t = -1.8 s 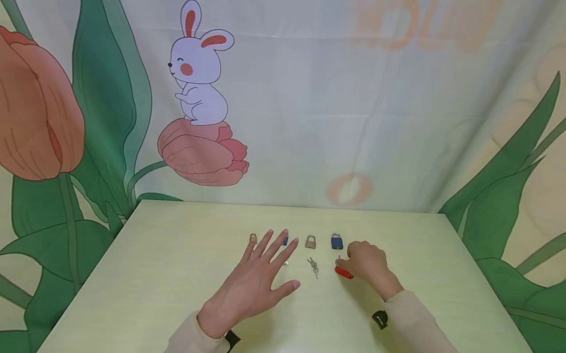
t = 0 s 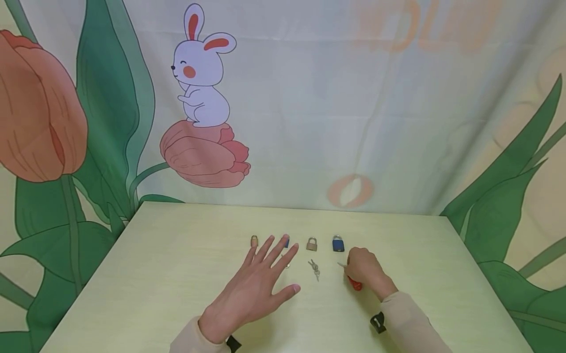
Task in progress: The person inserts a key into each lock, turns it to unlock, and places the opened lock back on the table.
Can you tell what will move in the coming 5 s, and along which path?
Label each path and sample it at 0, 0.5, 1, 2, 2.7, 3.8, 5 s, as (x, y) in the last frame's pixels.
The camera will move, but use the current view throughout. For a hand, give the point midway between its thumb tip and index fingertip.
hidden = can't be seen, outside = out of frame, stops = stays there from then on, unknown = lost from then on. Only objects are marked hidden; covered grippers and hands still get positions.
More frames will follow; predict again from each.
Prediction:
key with red tag: (352, 278) (353, 279) (353, 270) (349, 247) (344, 247) (324, 267) (315, 265)
right hand: (337, 262) (336, 259) (336, 248) (333, 229) (326, 231) (306, 248) (300, 254)

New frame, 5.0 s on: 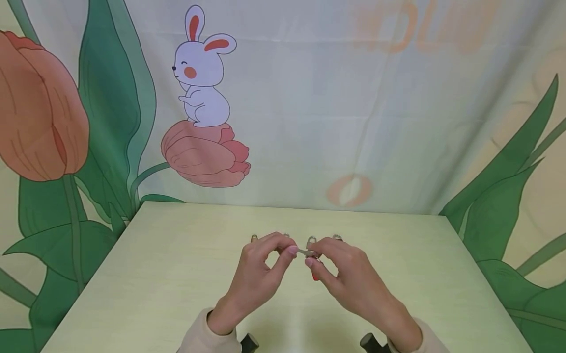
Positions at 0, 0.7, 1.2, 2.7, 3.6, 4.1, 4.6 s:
key with red tag: (314, 263) (319, 272) (340, 267) (368, 265) (372, 268) stops
large blue padlock: (337, 238) (337, 238) (337, 238) (337, 238) hidden hidden (348, 241)
left hand: (290, 242) (295, 242) (299, 232) (330, 226) (328, 235) stops
right hand: (299, 252) (307, 261) (323, 255) (348, 252) (353, 254) (352, 256) (352, 258)

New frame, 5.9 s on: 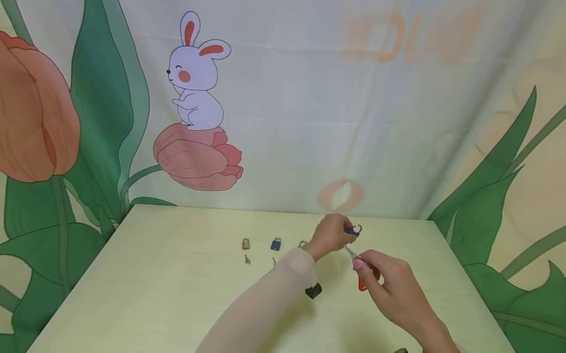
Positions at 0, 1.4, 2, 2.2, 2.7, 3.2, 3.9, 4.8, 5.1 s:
key with red tag: (360, 273) (348, 259) (335, 254) (329, 253) (316, 254) (308, 257) stops
large blue padlock: (353, 230) (337, 204) (310, 207) (299, 208) (280, 209) (273, 214) (279, 219) (288, 226) (286, 230)
left hand: (339, 228) (326, 206) (303, 207) (294, 207) (274, 207) (270, 212) (273, 217) (281, 222) (281, 224)
right hand: (341, 258) (330, 245) (318, 241) (313, 240) (301, 241) (292, 242) (290, 244) stops

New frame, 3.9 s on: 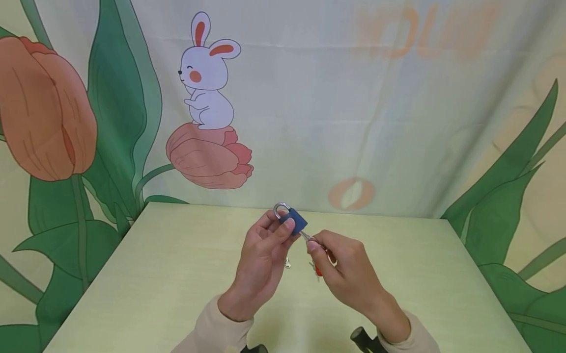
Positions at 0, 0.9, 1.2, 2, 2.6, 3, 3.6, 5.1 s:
key with red tag: (317, 258) (315, 257) (315, 257) (318, 265) (318, 268) (317, 270) (315, 270) hidden
large blue padlock: (292, 219) (298, 225) (297, 228) (297, 233) (297, 234) (298, 236) (297, 236) (303, 244)
left hand: (284, 215) (292, 221) (291, 223) (291, 228) (291, 228) (291, 231) (291, 229) (298, 240)

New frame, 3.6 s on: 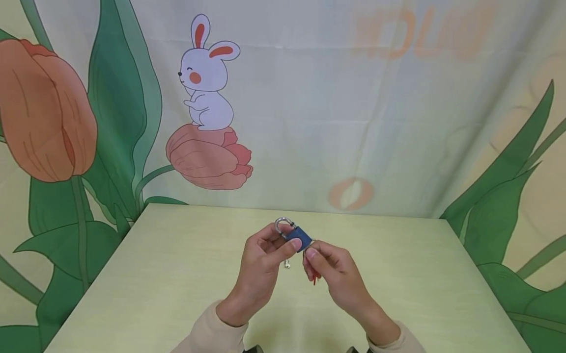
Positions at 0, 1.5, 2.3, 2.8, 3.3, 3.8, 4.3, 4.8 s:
key with red tag: (314, 271) hidden hidden (287, 251) (283, 249) (291, 253) (299, 257) (304, 257)
left hand: (290, 230) (298, 241) (297, 238) (290, 231) (287, 229) (289, 230) (291, 228) (295, 226)
right hand: (298, 250) (302, 233) (297, 245) (290, 253) (286, 253) (291, 250) (301, 247) (313, 248)

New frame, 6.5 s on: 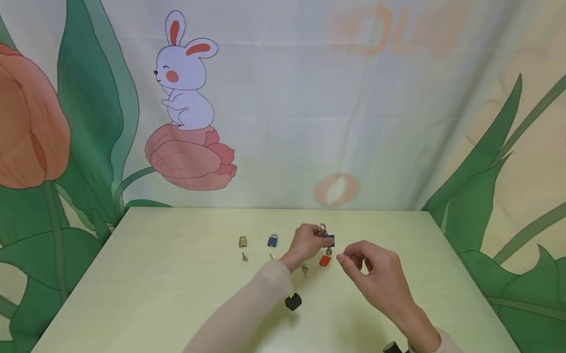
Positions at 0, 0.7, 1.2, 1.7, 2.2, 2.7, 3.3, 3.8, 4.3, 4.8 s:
left hand: (319, 234) (319, 238) (319, 238) (314, 236) (319, 211) (314, 206) (292, 214) (275, 224) (264, 228) (262, 230)
right hand: (328, 250) (333, 251) (335, 252) (335, 252) (335, 243) (328, 235) (314, 229) (301, 226) (292, 233) (294, 246)

